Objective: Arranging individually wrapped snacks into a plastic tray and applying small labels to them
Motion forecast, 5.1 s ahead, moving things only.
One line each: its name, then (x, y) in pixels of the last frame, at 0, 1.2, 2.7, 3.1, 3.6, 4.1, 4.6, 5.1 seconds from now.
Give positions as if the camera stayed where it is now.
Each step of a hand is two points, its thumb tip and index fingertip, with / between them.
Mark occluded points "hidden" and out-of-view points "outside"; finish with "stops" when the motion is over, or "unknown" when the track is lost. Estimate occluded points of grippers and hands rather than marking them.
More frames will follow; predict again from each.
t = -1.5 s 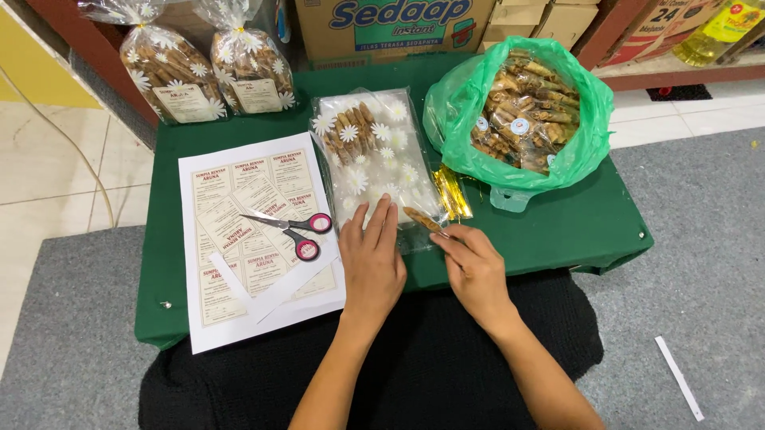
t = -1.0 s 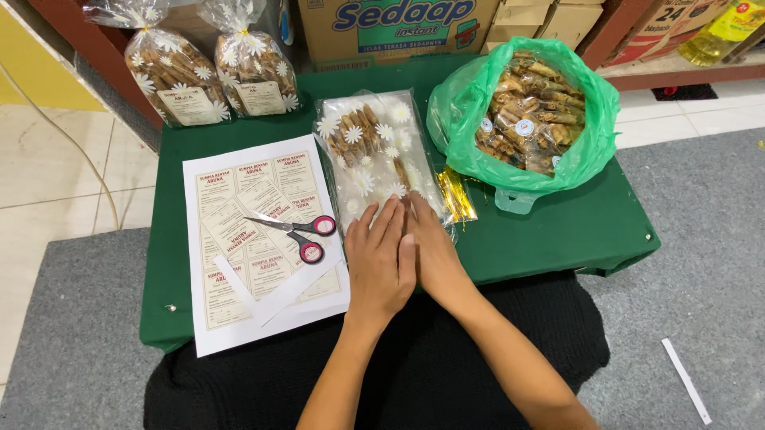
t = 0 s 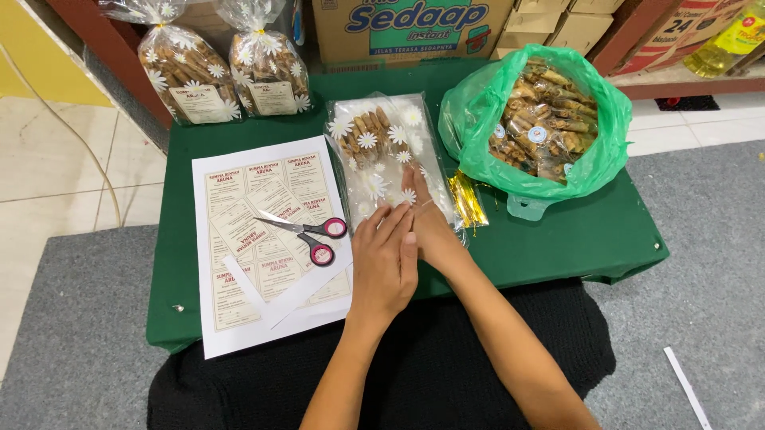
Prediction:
clear daisy-print plastic bag: (387, 167) (386, 164) (383, 164) (392, 179) (395, 186) (394, 183) stops
wrapped snack roll packet: (396, 159) (392, 142) (388, 129) (401, 135) stops
left hand: (412, 236)/(413, 211) (416, 230)/(413, 210) (455, 214)/(438, 209) (384, 194)/(369, 158) (399, 259)/(384, 189) (375, 242)/(385, 200) stops
right hand: (391, 215)/(409, 176) (383, 184)/(394, 150) (396, 179)/(409, 151) (396, 186)/(410, 156) (387, 214)/(384, 197) (370, 205)/(363, 188) (380, 203)/(380, 193) (386, 213)/(391, 185)

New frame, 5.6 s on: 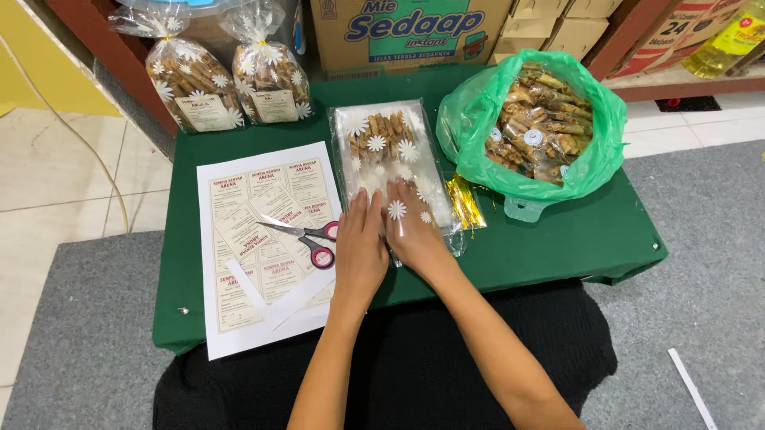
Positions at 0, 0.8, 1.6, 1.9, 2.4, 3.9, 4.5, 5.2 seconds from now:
wrapped snack roll packet with round sticker: (532, 135) (539, 132) (537, 134) (487, 174) (455, 201) (444, 255) (408, 237) (380, 212)
left hand: (377, 238)/(380, 191) (512, 176)/(515, 148) (525, 159)/(509, 136) (479, 185)/(479, 178) (455, 208)/(453, 205) (397, 231)/(396, 226) (394, 233)/(398, 226) (388, 228)/(394, 221)
right hand: (388, 210)/(387, 189) (536, 152)/(535, 145) (538, 152)/(552, 143) (489, 189)/(493, 176) (479, 213)/(483, 200) (467, 262)/(473, 260) (417, 251)/(422, 252) (398, 237)/(387, 232)

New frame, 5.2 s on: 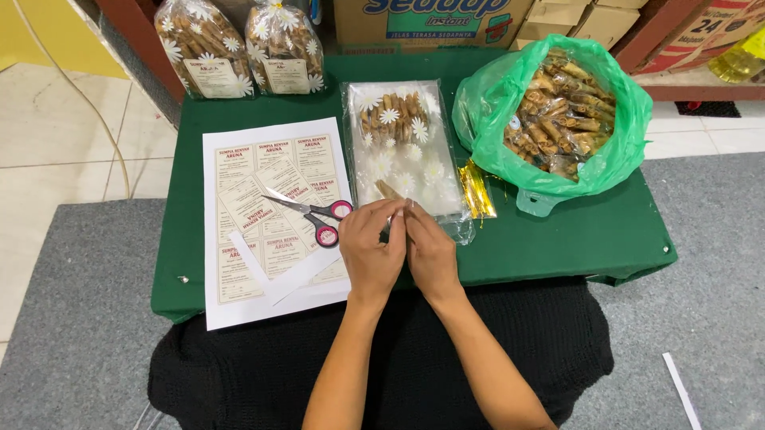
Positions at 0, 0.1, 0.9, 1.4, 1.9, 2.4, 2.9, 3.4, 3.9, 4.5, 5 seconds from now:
wrapped snack roll packet with round sticker: (391, 195) (392, 188) (384, 162) (378, 149) (377, 145) stops
wrapped snack roll packet with round sticker: (516, 127) (516, 127) (516, 127) (516, 127) (516, 127) (516, 127) (516, 127) (516, 127) (524, 125) (528, 171) (502, 197)
left hand: (400, 211)/(407, 204) (400, 213)/(406, 206) (396, 214)/(402, 207) (393, 215)/(399, 209) (395, 215)/(402, 208) (401, 216)/(404, 208) (469, 209)/(477, 202) (532, 150)/(530, 120) (511, 146)/(508, 122) (520, 162)/(509, 148) (493, 198)/(484, 174)
right hand: (408, 222)/(397, 215) (403, 221)/(396, 210) (384, 209)/(378, 201) (380, 211)/(372, 198) (377, 204)/(372, 183) (383, 212)/(369, 186) (474, 235)/(459, 225) (534, 139)/(525, 124) (513, 140)/(525, 136) (560, 163)/(547, 158) (538, 195)/(535, 194)

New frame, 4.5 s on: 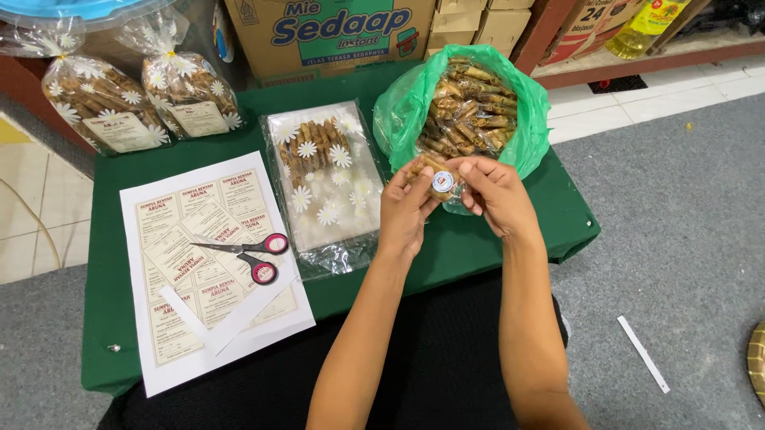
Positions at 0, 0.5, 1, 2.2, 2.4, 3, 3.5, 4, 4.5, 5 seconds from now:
wrapped snack roll packet with round sticker: (439, 178) (418, 207) (410, 221) (368, 268) (364, 264) (348, 235) (326, 202) (312, 195) (310, 183) (307, 178)
left hand: (430, 171)/(422, 158) (407, 210)/(399, 188) (400, 228)/(391, 204) (355, 281)/(354, 271) (346, 276)/(338, 254) (325, 270)/(332, 257) (329, 264)/(323, 234) stops
right hand: (463, 167)/(453, 163) (449, 200)/(447, 199) (434, 224)/(440, 217) (387, 283)/(379, 275) (376, 292)/(368, 266) (346, 250)/(347, 248) (330, 258)/(323, 239) (311, 251)/(311, 223) (300, 236)/(296, 200) (303, 241)/(294, 206)

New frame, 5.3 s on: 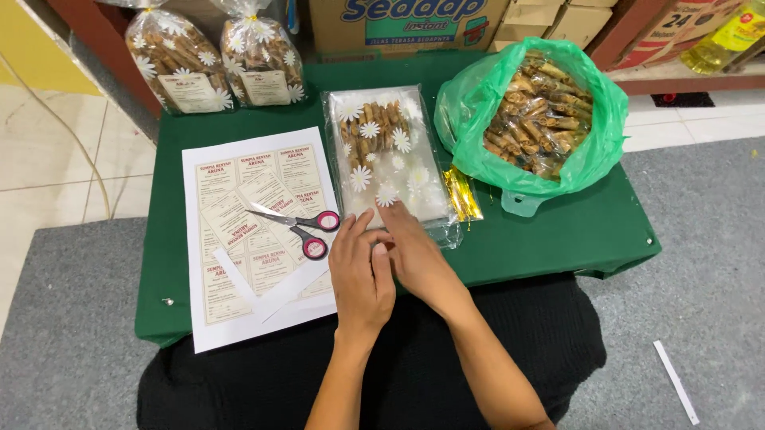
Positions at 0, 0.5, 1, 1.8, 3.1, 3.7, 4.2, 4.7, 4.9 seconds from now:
wrapped snack roll packet with round sticker: (540, 164) (540, 164) (555, 156) (532, 162) (463, 253) (419, 247) (404, 222) (404, 196) (395, 186)
left hand: (381, 245)/(391, 233) (510, 220)/(517, 196) (538, 168)/(545, 138) (527, 170)/(520, 149) (445, 265)/(469, 256) (385, 255)/(398, 232) (403, 248)/(397, 217) (401, 255)/(396, 218) (400, 256)/(397, 219)
right hand: (391, 245)/(381, 201) (522, 195)/(514, 186) (567, 155)/(570, 145) (567, 151)/(564, 151) (478, 259)/(481, 241) (438, 259)/(431, 250) (393, 261)/(393, 235) (392, 259)/(394, 218) (384, 255)/(384, 222)

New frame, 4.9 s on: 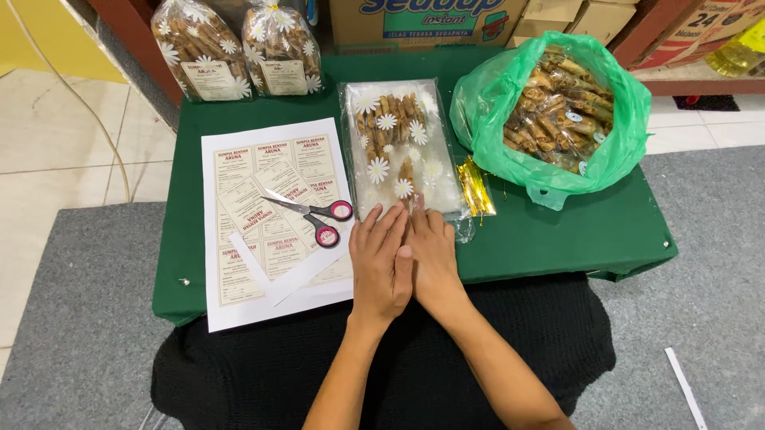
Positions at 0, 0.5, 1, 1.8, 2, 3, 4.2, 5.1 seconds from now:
wrapped snack roll packet with round sticker: (406, 177) (393, 169) (393, 159) (394, 151) (394, 149) (394, 146) (393, 147) (412, 140)
left hand: (409, 246)/(407, 209) (421, 244)/(420, 209) (424, 245)/(419, 208) (420, 242)/(418, 209) (421, 242)/(418, 209) (420, 239)/(417, 210) (423, 238)/(419, 207) (468, 228)/(466, 197)
right hand: (392, 246)/(393, 213) (383, 243)/(387, 199) (380, 213)/(387, 178) (389, 221)/(383, 178) (390, 221)/(381, 182) (386, 198)/(386, 165) (391, 200)/(394, 171) (460, 244)/(450, 237)

